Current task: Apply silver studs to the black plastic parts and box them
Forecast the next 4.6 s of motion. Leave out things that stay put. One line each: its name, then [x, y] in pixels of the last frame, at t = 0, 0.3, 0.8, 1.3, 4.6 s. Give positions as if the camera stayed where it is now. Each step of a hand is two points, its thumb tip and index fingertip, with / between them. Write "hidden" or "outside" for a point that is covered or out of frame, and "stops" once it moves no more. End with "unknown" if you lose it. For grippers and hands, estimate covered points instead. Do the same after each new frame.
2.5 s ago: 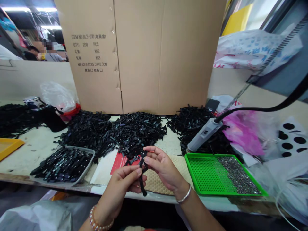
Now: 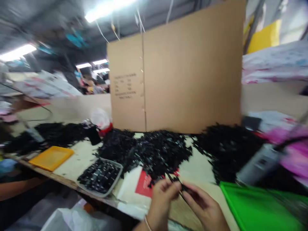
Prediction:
grey electric screwdriver: [259, 166] [259, 166] outside outside hidden
black plastic hinged assembly: [177, 184] [190, 191] [214, 200] [216, 201] hidden
left hand: [180, 183]/[178, 188] [192, 189]/[188, 188] [220, 201]/[216, 201] [223, 204]/[217, 202] unknown
right hand: [186, 198]/[185, 185] [252, 181]/[291, 176] [273, 178]/[273, 172] [290, 182]/[283, 179] unknown

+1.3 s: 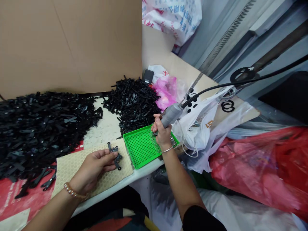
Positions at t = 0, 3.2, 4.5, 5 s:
grey electric screwdriver: [169, 117] hidden [122, 121] [122, 123]

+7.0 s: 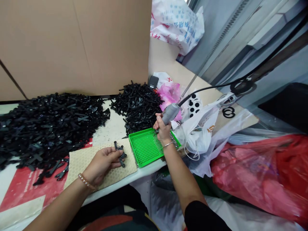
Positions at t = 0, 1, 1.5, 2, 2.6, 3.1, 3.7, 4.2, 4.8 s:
grey electric screwdriver: [167, 116] [165, 116] [172, 116] [144, 125] [143, 127] [142, 128] [141, 130] [167, 111] [164, 112]
right hand: [158, 116]/[156, 115] [155, 117]/[155, 116] [160, 115]/[158, 113] [129, 131]/[127, 130] [128, 132]/[126, 130] [125, 136]/[124, 133] [128, 137]/[125, 133] [157, 111]/[156, 111] [154, 112]/[155, 112]

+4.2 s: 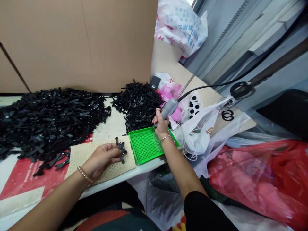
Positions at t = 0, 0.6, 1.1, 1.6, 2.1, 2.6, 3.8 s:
grey electric screwdriver: [167, 110] [165, 112] [164, 111] [164, 111] [164, 112] [173, 114] [142, 124]
right hand: [157, 110]/[157, 110] [155, 111]/[155, 111] [154, 112]/[155, 112] [154, 112]/[154, 112] [153, 113]/[153, 113] [159, 112]/[155, 111] [127, 126]/[127, 124]

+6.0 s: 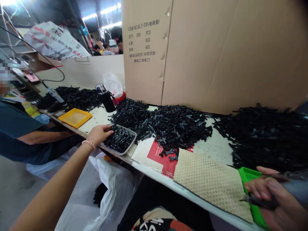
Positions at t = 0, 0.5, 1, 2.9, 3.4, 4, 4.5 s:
left hand: [113, 133]/[113, 130] [113, 130]/[110, 127] [125, 124]/[127, 121] [155, 133]/[155, 134] [176, 150]/[176, 151] [188, 165]/[185, 166] [188, 166]/[187, 169]

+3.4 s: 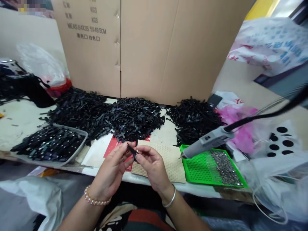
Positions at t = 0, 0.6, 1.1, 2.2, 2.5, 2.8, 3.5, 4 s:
black plastic arm piece: [132, 151] [132, 153] [135, 154] [123, 146] [128, 152] [138, 167] [135, 174] [140, 182]
small black plastic cross link: hidden hidden hidden [140, 126] [136, 145] [141, 156] [147, 153] [142, 158]
left hand: [128, 145]/[131, 145] [137, 157]/[137, 158] [138, 158]/[139, 161] [121, 139]/[124, 141] [126, 143]/[129, 145] [138, 159]/[142, 163] [139, 168]/[142, 169] [144, 171]/[147, 175]
right hand: [139, 156]/[138, 148] [141, 166]/[132, 160] [144, 169]/[136, 162] [143, 128]/[140, 125] [143, 153]/[137, 146] [148, 163]/[145, 153] [149, 154]/[148, 146] [144, 158]/[144, 150]

